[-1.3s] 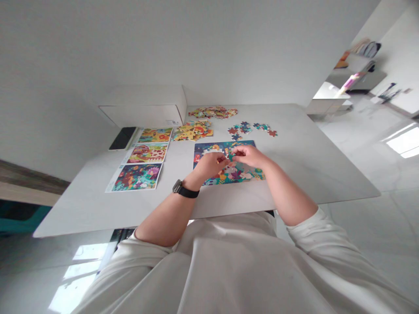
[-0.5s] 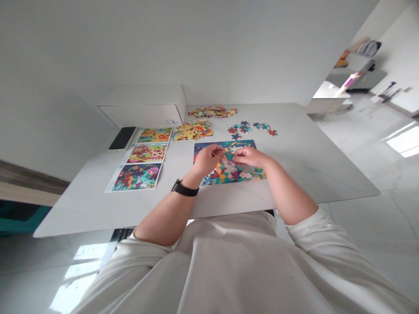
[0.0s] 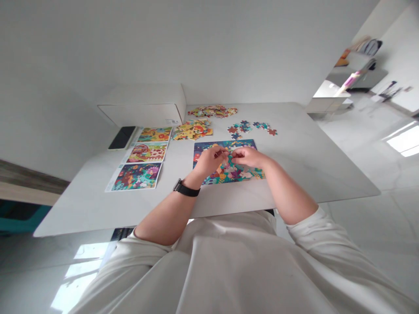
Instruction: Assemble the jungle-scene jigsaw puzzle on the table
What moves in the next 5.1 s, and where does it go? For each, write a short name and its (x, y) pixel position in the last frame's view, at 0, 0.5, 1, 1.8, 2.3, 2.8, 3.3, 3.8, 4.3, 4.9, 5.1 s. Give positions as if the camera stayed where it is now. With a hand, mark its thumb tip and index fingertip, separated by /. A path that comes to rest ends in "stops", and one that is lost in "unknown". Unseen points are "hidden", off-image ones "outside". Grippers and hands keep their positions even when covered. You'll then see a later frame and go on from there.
pink and teal puzzle piece: (229, 156) (230, 154) (233, 159) (248, 152) (249, 152) (249, 158) (239, 161) (236, 159) (233, 153) (234, 150) (235, 149)
left hand: (227, 154)/(227, 155) (232, 158)/(228, 159) (228, 159)/(231, 155) (227, 161)/(231, 156) (227, 162)/(232, 158) (231, 166)/(234, 163) (233, 165)/(236, 160) (237, 162)/(233, 162) (233, 152)/(225, 155) stops
right hand: (230, 163)/(232, 162) (233, 158)/(232, 155) (236, 164)/(235, 161) (249, 152)/(251, 151) (249, 153)/(250, 151) (247, 165)/(250, 162) (241, 160)/(237, 157) (234, 160)/(234, 160) (236, 161)/(237, 157) (236, 155)/(238, 155) (237, 155)/(239, 156)

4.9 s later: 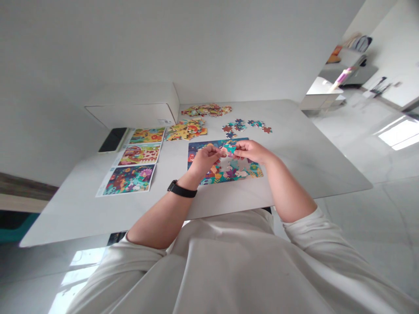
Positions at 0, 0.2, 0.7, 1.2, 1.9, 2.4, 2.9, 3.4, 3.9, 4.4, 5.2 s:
pink and teal puzzle piece: (228, 149) (229, 148) (227, 155) (223, 157) (228, 151) (231, 151) (240, 154) (240, 154) (248, 151) stops
left hand: (227, 151)/(220, 155) (227, 150)/(220, 155) (221, 153)/(223, 155) (216, 146)/(217, 147) (223, 153)/(220, 155) (221, 154)/(220, 154) (226, 162)/(228, 162) (227, 164)/(229, 164) (230, 167)/(233, 162) (243, 169)/(245, 163) (247, 164)/(245, 159)
right hand: (231, 155)/(233, 154) (231, 155)/(234, 155) (229, 159)/(231, 158) (227, 160)/(230, 156) (229, 150)/(232, 153) (232, 152)/(234, 150) (239, 154)/(241, 152) (240, 154)/(241, 152) (253, 148)/(250, 148) (252, 153)/(248, 151) (252, 151)/(247, 150)

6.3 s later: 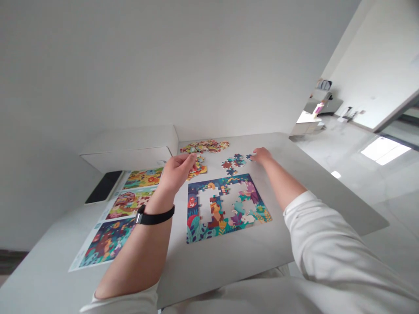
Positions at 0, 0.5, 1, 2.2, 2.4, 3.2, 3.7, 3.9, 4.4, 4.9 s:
dark blue puzzle piece: (249, 156) (247, 156) (233, 174) (228, 184) (236, 178) (244, 176) (243, 180) (241, 177) (240, 174) (239, 181)
left hand: (195, 154)/(192, 169) (197, 151)/(195, 170) (213, 178)/(209, 182) (227, 191)/(221, 196) (235, 196)/(231, 201) (220, 187)/(217, 185) (229, 199)/(231, 196) (230, 195)/(230, 190) (241, 182)/(238, 174) (238, 187)/(237, 180)
right hand: (251, 158)/(253, 153) (248, 155)/(250, 155) (236, 180)/(240, 177) (232, 190)/(232, 185) (240, 181)/(242, 177) (246, 175)/(253, 173) (242, 180)/(249, 179) (243, 177)/(249, 177) (255, 167)/(254, 170) (254, 170)/(253, 174)

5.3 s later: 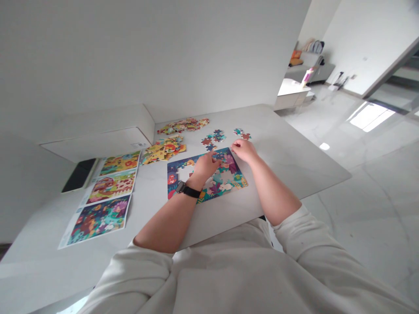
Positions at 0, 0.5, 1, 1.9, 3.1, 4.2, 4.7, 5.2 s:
dark blue puzzle piece: (220, 157) (221, 157) (221, 157) (220, 158) (217, 154) (211, 159) stops
left hand: (219, 161)/(216, 154) (219, 165)/(225, 162) (216, 162)/(218, 156) (218, 165)/(215, 159) (214, 155)/(214, 149) (201, 156)/(203, 155) (209, 165)/(208, 160) (209, 167)/(208, 161)
right hand: (232, 146)/(231, 150) (231, 147)/(230, 151) (229, 154)/(226, 153) (226, 160)/(222, 157) (218, 152)/(222, 152) (217, 164)/(214, 157) stops

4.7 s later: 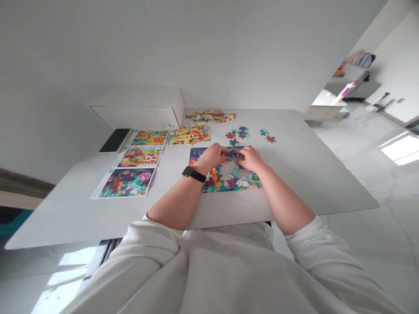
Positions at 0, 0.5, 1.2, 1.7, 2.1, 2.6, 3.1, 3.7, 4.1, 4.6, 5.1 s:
reddish-brown puzzle piece: (271, 140) (271, 140) (271, 140) (271, 140) (271, 140) (270, 140) (269, 141) (223, 151) (216, 162) stops
left hand: (228, 159)/(228, 154) (229, 160)/(228, 155) (229, 160)/(228, 155) (231, 159)/(232, 154) (229, 145)/(226, 151) (200, 137)/(195, 150) (200, 145)/(197, 157) (208, 152)/(207, 152) (214, 159)/(213, 158) (214, 161)/(211, 163) (217, 162)/(214, 169)
right hand: (236, 161)/(234, 154) (237, 159)/(235, 155) (237, 160)/(235, 156) (240, 160)/(238, 156) (243, 154)/(240, 151) (271, 142)/(272, 137) (268, 143)/(271, 141) (227, 150)/(233, 150) (220, 159)/(226, 158) (219, 161)/(223, 158) (221, 159)/(220, 158)

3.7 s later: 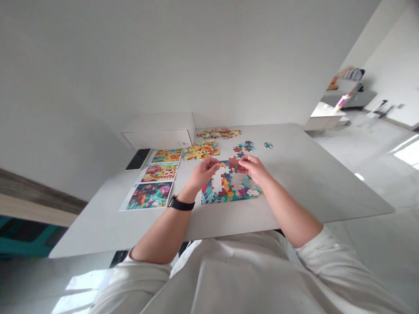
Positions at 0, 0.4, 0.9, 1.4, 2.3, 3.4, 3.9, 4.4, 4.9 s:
reddish-brown puzzle piece: (234, 163) (228, 173) (228, 174) (230, 175) (229, 177) (215, 178) (215, 178) (217, 180) (214, 176)
left hand: (221, 165)/(219, 164) (226, 171)/(224, 170) (226, 172)/(223, 175) (229, 173)/(226, 179) (226, 174)/(223, 182) (213, 172)/(212, 174) (212, 172)/(212, 175) (213, 173)/(214, 176) (211, 170)/(212, 172)
right hand: (237, 162)/(242, 162) (232, 170)/(237, 169) (231, 172)/(234, 170) (232, 170)/(231, 170) (231, 175)/(229, 172) (231, 171)/(230, 172) (232, 173)/(230, 173) stops

